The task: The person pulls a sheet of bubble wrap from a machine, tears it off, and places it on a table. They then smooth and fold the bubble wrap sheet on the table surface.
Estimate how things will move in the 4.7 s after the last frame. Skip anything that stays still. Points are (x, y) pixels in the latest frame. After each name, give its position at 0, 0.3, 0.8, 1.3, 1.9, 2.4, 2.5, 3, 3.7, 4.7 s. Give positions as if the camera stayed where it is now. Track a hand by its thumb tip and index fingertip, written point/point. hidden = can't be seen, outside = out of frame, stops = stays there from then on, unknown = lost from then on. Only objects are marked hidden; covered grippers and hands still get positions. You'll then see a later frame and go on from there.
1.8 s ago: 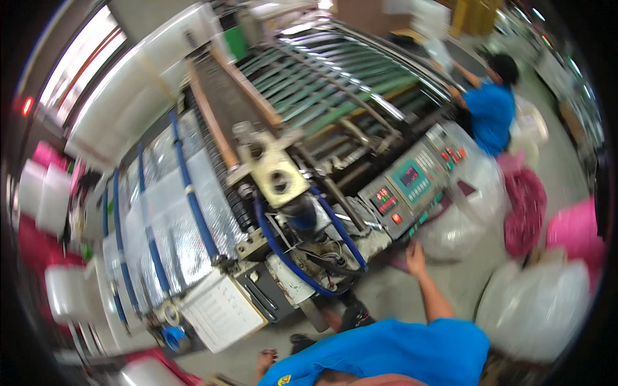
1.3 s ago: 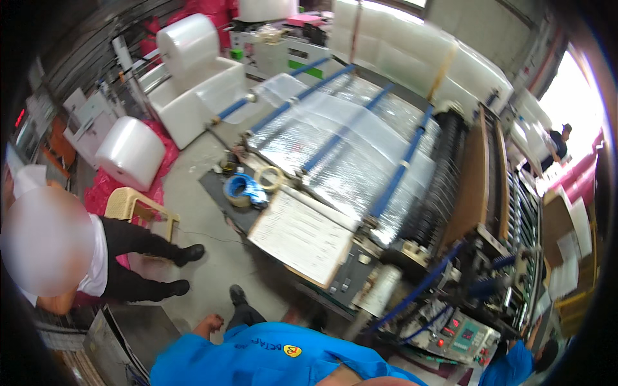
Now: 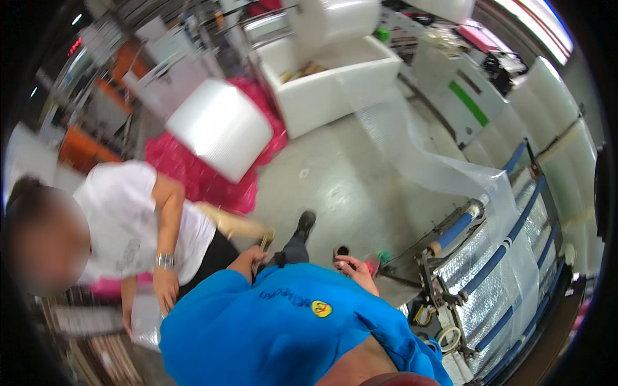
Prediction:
long clear bubble wrap sheet: (435, 174) (435, 174) (435, 174) (476, 190) (453, 169) (450, 142) (449, 138) (444, 136) (436, 156) (447, 159)
left hand: (271, 252)/(264, 253) (281, 142)/(279, 148) (481, 125)/(479, 116) (483, 182)/(477, 180) (453, 161)/(456, 159) (442, 133)/(445, 138) (436, 128)/(442, 134) (418, 118)/(424, 121) (407, 116)/(405, 116) (435, 143)/(439, 148)
right hand: (342, 262)/(339, 258) (355, 184)/(357, 182) (444, 197)/(446, 212) (455, 197)/(451, 199) (423, 162)/(421, 165) (404, 130)/(403, 134) (400, 126)/(401, 130) (395, 129)/(396, 130) (381, 135)/(380, 136) (419, 157)/(419, 159)

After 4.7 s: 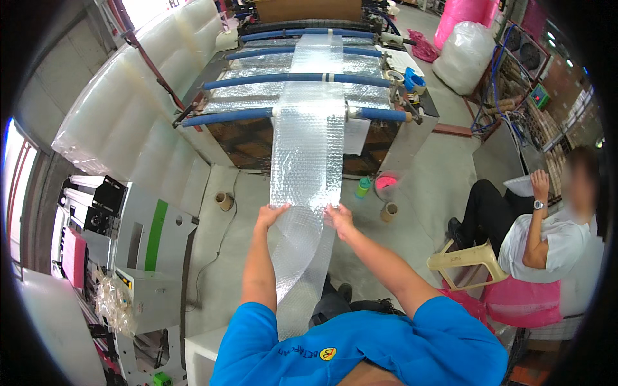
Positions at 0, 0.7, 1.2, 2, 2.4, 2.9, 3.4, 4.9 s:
long clear bubble wrap sheet: (307, 179) (299, 210) (299, 193) (304, 187) (298, 184) (306, 183) (304, 168) (308, 194)
left hand: (288, 210)/(279, 208) (266, 260)/(253, 262) (271, 264)/(264, 264) (276, 263)/(265, 265) (276, 262)/(264, 262) (276, 261)/(266, 261) (276, 239)/(271, 240) (283, 254)/(271, 255)
right hand: (328, 207)/(326, 207) (322, 251)/(320, 255) (317, 262)/(315, 263) (320, 261)/(318, 266) (319, 260)/(318, 266) (322, 258)/(319, 259) (320, 231)/(320, 235) (329, 253)/(327, 255)

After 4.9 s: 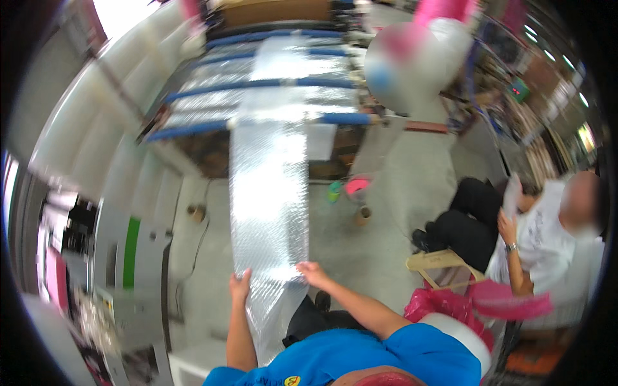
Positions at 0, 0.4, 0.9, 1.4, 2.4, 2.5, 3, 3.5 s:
long clear bubble wrap sheet: (269, 207) (271, 208) (272, 198) (271, 189) (269, 193) (270, 193) (266, 201) (268, 204)
left hand: (250, 271)/(240, 272) (248, 274)/(245, 279) (248, 273)/(244, 279) (248, 248)/(243, 254) (251, 232)/(243, 230) (253, 231)/(246, 230) (248, 236)/(240, 237) (254, 260)/(245, 259)
right hand: (296, 266)/(295, 268) (300, 269)/(298, 275) (300, 269)/(297, 278) (297, 243)/(296, 253) (290, 247)/(294, 238) (278, 246)/(278, 239) (263, 269)/(261, 265) (299, 267)/(310, 259)

